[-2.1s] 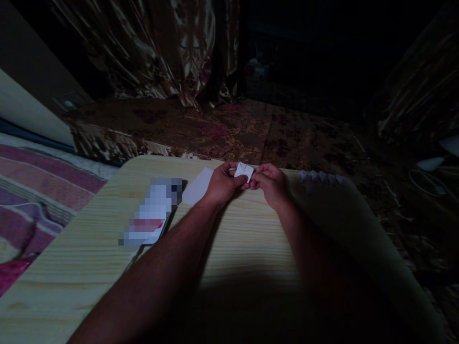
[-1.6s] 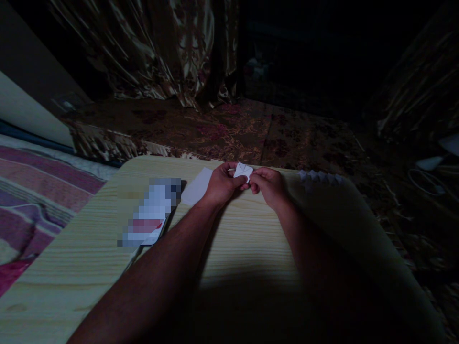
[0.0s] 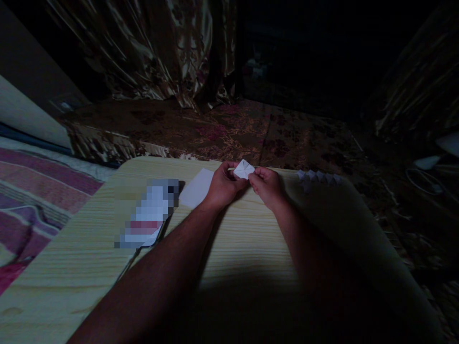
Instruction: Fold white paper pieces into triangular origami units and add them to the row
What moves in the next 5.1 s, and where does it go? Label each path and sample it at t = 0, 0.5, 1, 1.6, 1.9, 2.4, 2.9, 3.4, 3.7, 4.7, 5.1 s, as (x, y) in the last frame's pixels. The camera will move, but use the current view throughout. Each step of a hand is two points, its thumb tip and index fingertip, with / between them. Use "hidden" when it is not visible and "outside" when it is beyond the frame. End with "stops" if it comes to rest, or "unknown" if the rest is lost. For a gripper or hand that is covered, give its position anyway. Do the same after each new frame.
left hand: (250, 182)/(240, 168) (250, 183)/(244, 170) (252, 184)/(246, 174) (252, 185)/(248, 175) (249, 182)/(244, 173) (247, 182)/(244, 173) (249, 183)/(246, 174) (250, 185)/(248, 175) (250, 186)/(249, 175) (246, 178)/(242, 178) (241, 174)/(239, 175)

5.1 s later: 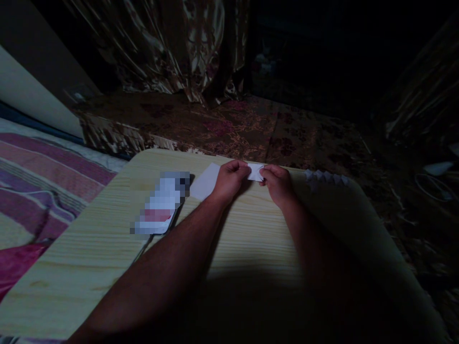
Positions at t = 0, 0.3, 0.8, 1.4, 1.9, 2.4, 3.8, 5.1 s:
small folded white origami paper: (255, 172) (254, 178) (250, 178) (256, 180) (256, 182) (258, 182) stops
left hand: (251, 170)/(249, 170) (251, 172)/(250, 175) (253, 170)/(251, 169) (256, 174)/(253, 170) (256, 174)/(253, 171) (258, 175)/(255, 171) (261, 176)/(256, 173) (257, 174)/(254, 175)
right hand: (260, 170)/(260, 172) (259, 175)/(257, 167) (255, 179)/(254, 175) (259, 172)/(260, 173) stops

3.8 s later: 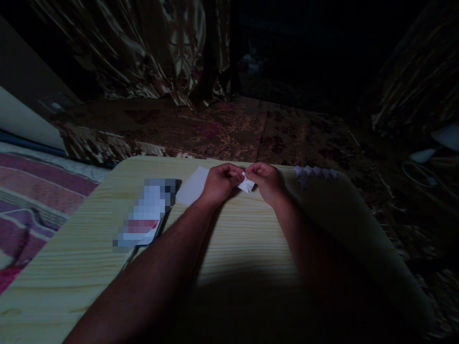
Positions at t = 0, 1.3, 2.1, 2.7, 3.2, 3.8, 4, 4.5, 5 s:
left hand: (247, 177)/(243, 174) (244, 175)/(242, 176) (241, 169)/(240, 174) (240, 169)/(239, 174) (238, 168)/(237, 173) (240, 169)/(239, 173) (243, 172)/(240, 174) stops

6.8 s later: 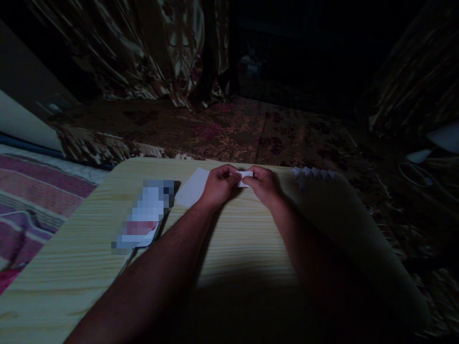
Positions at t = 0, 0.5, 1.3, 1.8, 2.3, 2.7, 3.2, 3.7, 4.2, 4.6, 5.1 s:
left hand: (242, 175)/(239, 178) (242, 176)/(240, 179) (240, 177)/(239, 179) (239, 173)/(237, 169) (238, 169)/(239, 169) (240, 177)/(236, 169) (240, 176)/(239, 166) stops
right hand: (244, 179)/(244, 177) (244, 179)/(246, 180) (245, 172)/(248, 181) (244, 175)/(244, 176) (244, 173)/(245, 176) (244, 173)/(247, 173) (245, 176)/(247, 168) stops

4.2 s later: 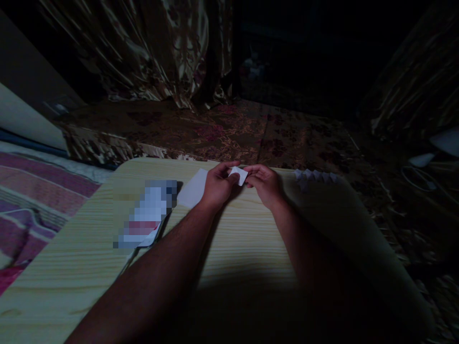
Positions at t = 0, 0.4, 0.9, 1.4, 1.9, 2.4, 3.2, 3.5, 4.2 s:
left hand: (241, 176)/(239, 163) (240, 176)/(240, 165) (241, 176)/(240, 165) (239, 176)/(240, 165) (239, 177)/(240, 167) (240, 175)/(240, 166) (246, 178)/(243, 178) stops

